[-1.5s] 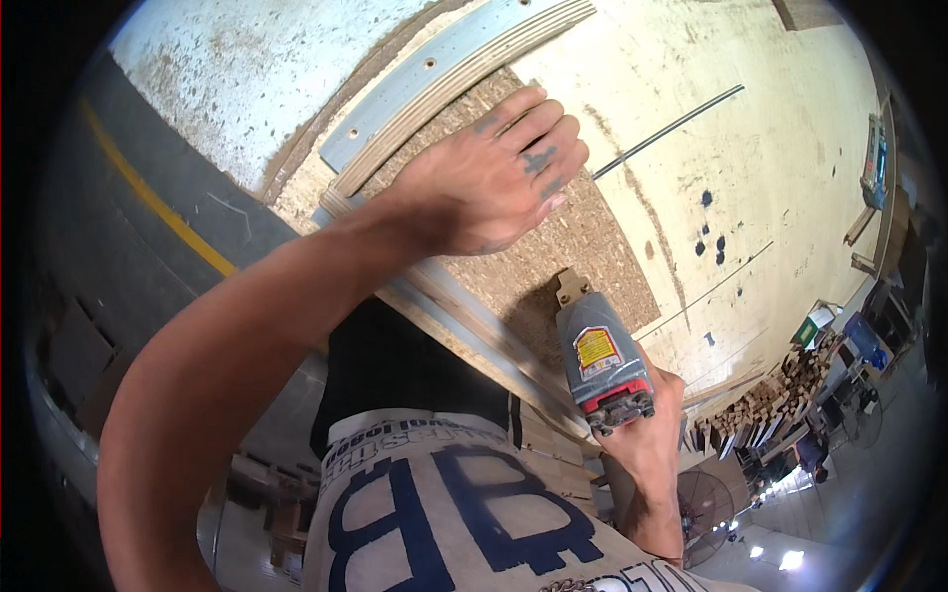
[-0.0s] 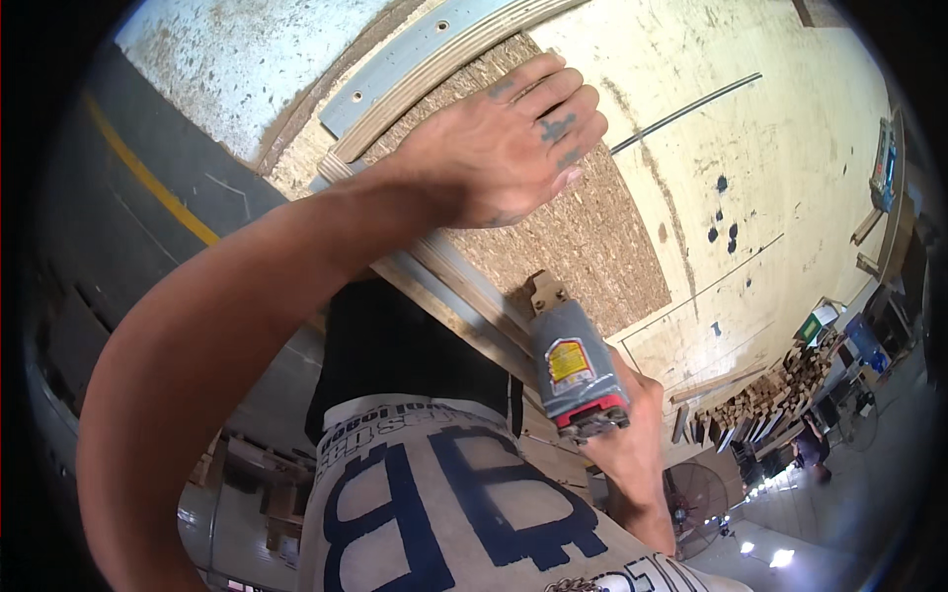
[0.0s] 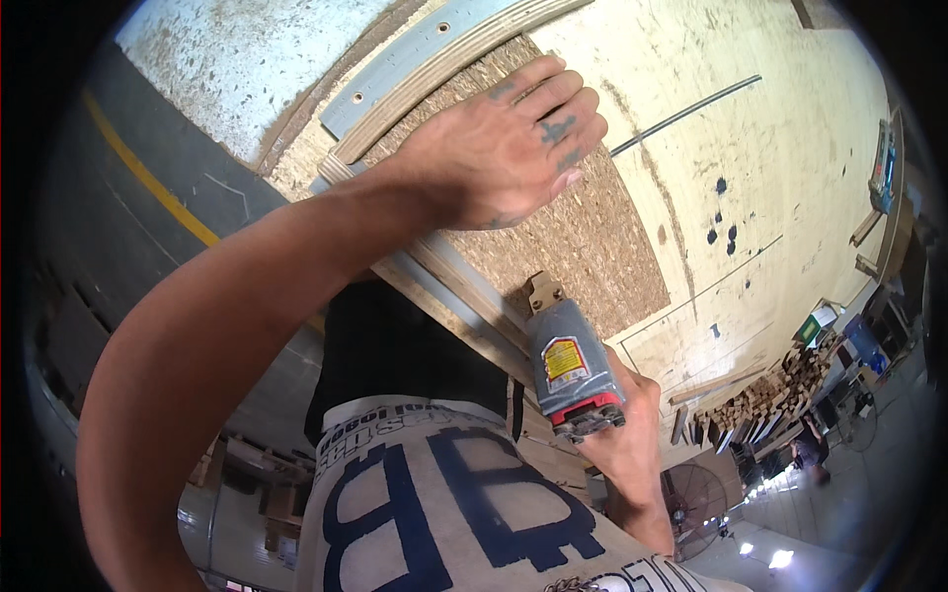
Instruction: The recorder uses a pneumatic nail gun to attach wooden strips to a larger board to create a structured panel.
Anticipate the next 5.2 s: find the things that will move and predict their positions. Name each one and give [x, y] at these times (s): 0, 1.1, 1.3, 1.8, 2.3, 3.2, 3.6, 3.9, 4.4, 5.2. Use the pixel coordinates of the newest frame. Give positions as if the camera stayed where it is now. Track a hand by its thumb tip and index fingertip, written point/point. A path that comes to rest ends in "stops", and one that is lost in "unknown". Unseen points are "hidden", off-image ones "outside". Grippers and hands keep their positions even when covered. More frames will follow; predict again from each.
gray and red pneumatic nail gun: [569, 364] [560, 353] [560, 354] [559, 364] [559, 365] [542, 363] [561, 365] [701, 373] [705, 353] [703, 361]
left hand: [572, 172]/[597, 116] [571, 173]/[598, 118] [572, 171]/[599, 116] [583, 167]/[597, 110] [582, 166]/[596, 108] [587, 168]/[599, 108] [572, 167]/[594, 112] [575, 159]/[596, 110] [542, 193]/[572, 126] [603, 229]/[622, 180]
right hand: [567, 406]/[579, 357] [554, 394]/[570, 342] [559, 393]/[573, 346] [561, 413]/[576, 360] [557, 408]/[572, 353] [540, 426]/[563, 342] [554, 418]/[576, 365] [676, 384]/[679, 386] [679, 349]/[707, 337] [623, 286]/[643, 267]

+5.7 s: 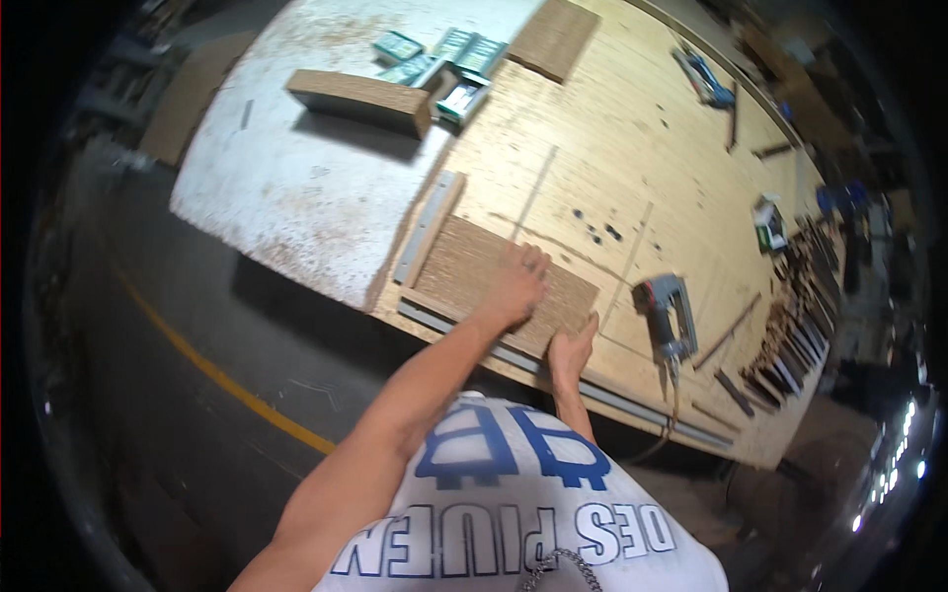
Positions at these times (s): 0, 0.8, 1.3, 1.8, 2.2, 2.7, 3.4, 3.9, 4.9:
left hand: [548, 286]/[545, 256] [530, 280]/[532, 250] [524, 279]/[527, 248] [523, 278]/[526, 247] [520, 278]/[524, 247] [525, 280]/[529, 250] [458, 238]/[461, 212] [442, 234]/[451, 217] [457, 237]/[451, 221]
right hand: [565, 331]/[597, 310] [582, 343]/[575, 336] [590, 316]/[581, 322] [601, 279]/[598, 283] [577, 316]/[572, 325] [588, 311]/[605, 303] [524, 266]/[530, 249] [523, 263]/[528, 249] [550, 267]/[547, 257]

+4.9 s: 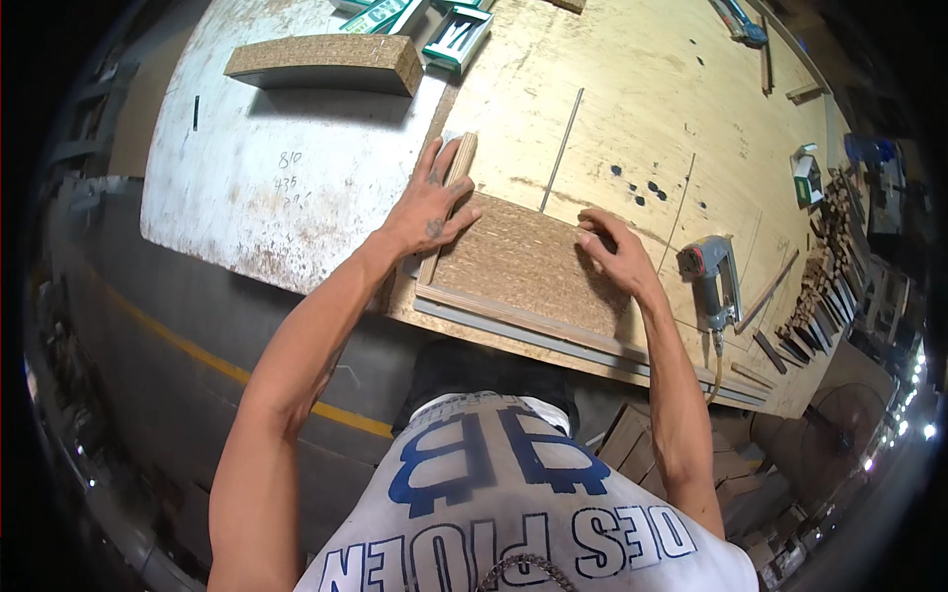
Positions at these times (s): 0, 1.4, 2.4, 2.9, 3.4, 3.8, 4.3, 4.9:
gray and red pneumatic nail gun: [711, 278] [711, 278] [711, 278] [711, 278] [711, 278] [729, 266] [568, 202] [533, 195]
left hand: [477, 206]/[466, 186] [482, 203]/[488, 176] [450, 222]/[479, 184] [452, 220]/[480, 185] [453, 218]/[477, 186] [465, 216]/[488, 186] [470, 209]/[486, 181] [480, 208]/[478, 205]
right hand: [591, 235]/[585, 219] [553, 236]/[575, 230] [570, 235]/[575, 225] [575, 232]/[577, 225] [711, 302]/[746, 284] [725, 285]/[735, 273] [582, 261]/[589, 226] [555, 236]/[559, 218]

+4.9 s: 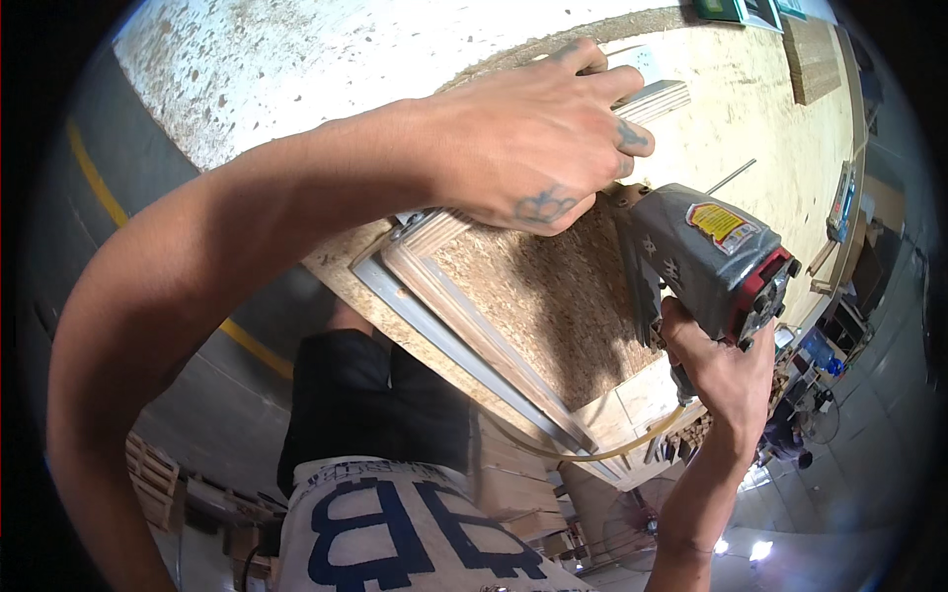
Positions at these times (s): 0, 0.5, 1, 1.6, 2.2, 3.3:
gray and red pneumatic nail gun: [704, 262] [707, 255] [708, 256] [708, 257] [714, 261] [676, 298]
right hand: [662, 317]/[672, 290] [665, 312]/[674, 279] [663, 309]/[676, 281] [658, 312]/[671, 289] [659, 315]/[679, 289] [619, 368]/[651, 328]

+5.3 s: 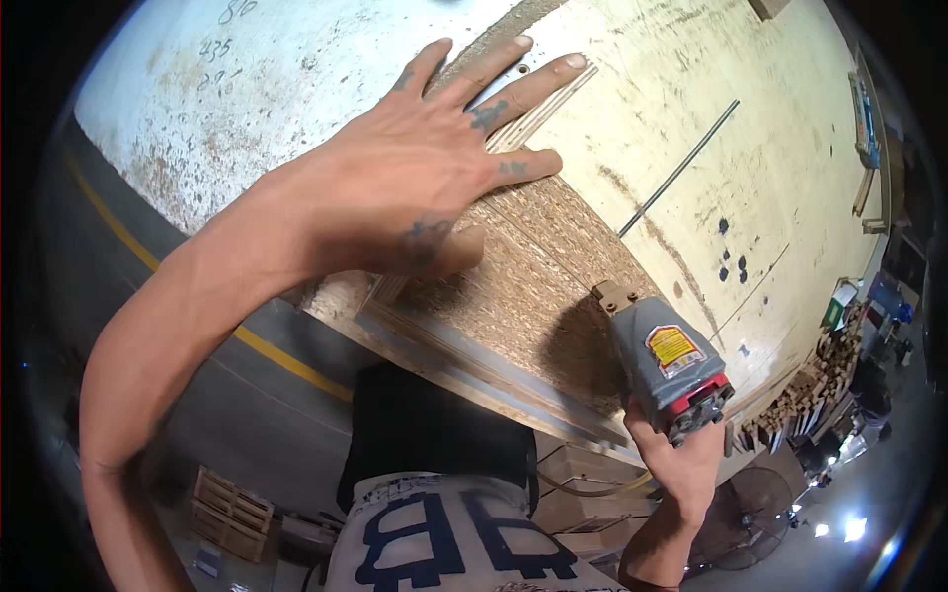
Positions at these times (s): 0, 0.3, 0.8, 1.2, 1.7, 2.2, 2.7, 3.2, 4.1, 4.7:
gray and red pneumatic nail gun: [662, 360] [719, 377] [711, 392] [718, 402] [709, 419] [687, 414] [732, 414] [725, 407] [630, 378] [640, 373]
narrow particleboard strip: [600, 259] [600, 259] [600, 259] [608, 254] [620, 222] stops
left hand: [472, 212]/[548, 143] [512, 250]/[543, 137] [478, 174]/[521, 138] [491, 166]/[528, 127] [485, 206]/[555, 127] [419, 249]/[489, 196] [425, 237]/[479, 194] [406, 241]/[476, 193] [439, 269]/[483, 211] [434, 256]/[486, 207]
right hand: [616, 422]/[660, 393] [685, 403]/[703, 386] [691, 404]/[699, 400] [698, 412]/[705, 410] [672, 440]/[692, 425] [651, 447]/[676, 426] [694, 435]/[707, 426] [690, 427]/[708, 410] [596, 441]/[640, 382] [595, 447]/[638, 372]

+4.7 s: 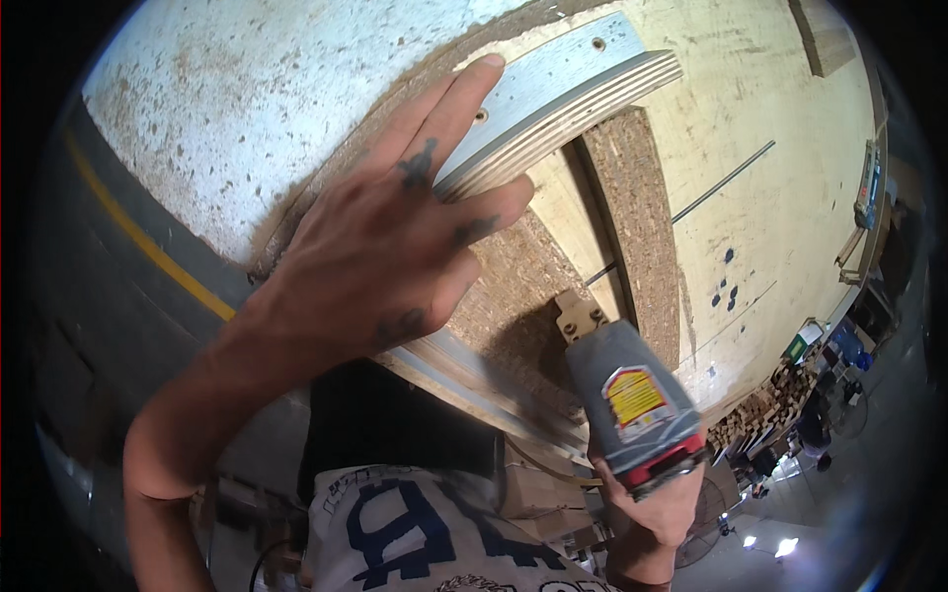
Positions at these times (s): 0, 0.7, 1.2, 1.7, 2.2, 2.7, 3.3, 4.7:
gray and red pneumatic nail gun: [630, 398] [686, 329] [695, 322] [670, 319] [638, 347] [611, 357] [568, 371] [523, 408]
left hand: [432, 241]/[509, 194] [486, 240]/[514, 206] [484, 239]/[519, 201] [501, 259]/[536, 210] [482, 236]/[524, 194] [473, 247]/[526, 196] [444, 255]/[519, 179] [425, 249]/[512, 194]
right hand: [577, 471]/[625, 395] [624, 387]/[667, 348] [635, 409]/[664, 355] [612, 398]/[641, 351] [574, 437]/[616, 379] [557, 427]/[590, 343] [533, 458]/[575, 390] [502, 473]/[540, 385]

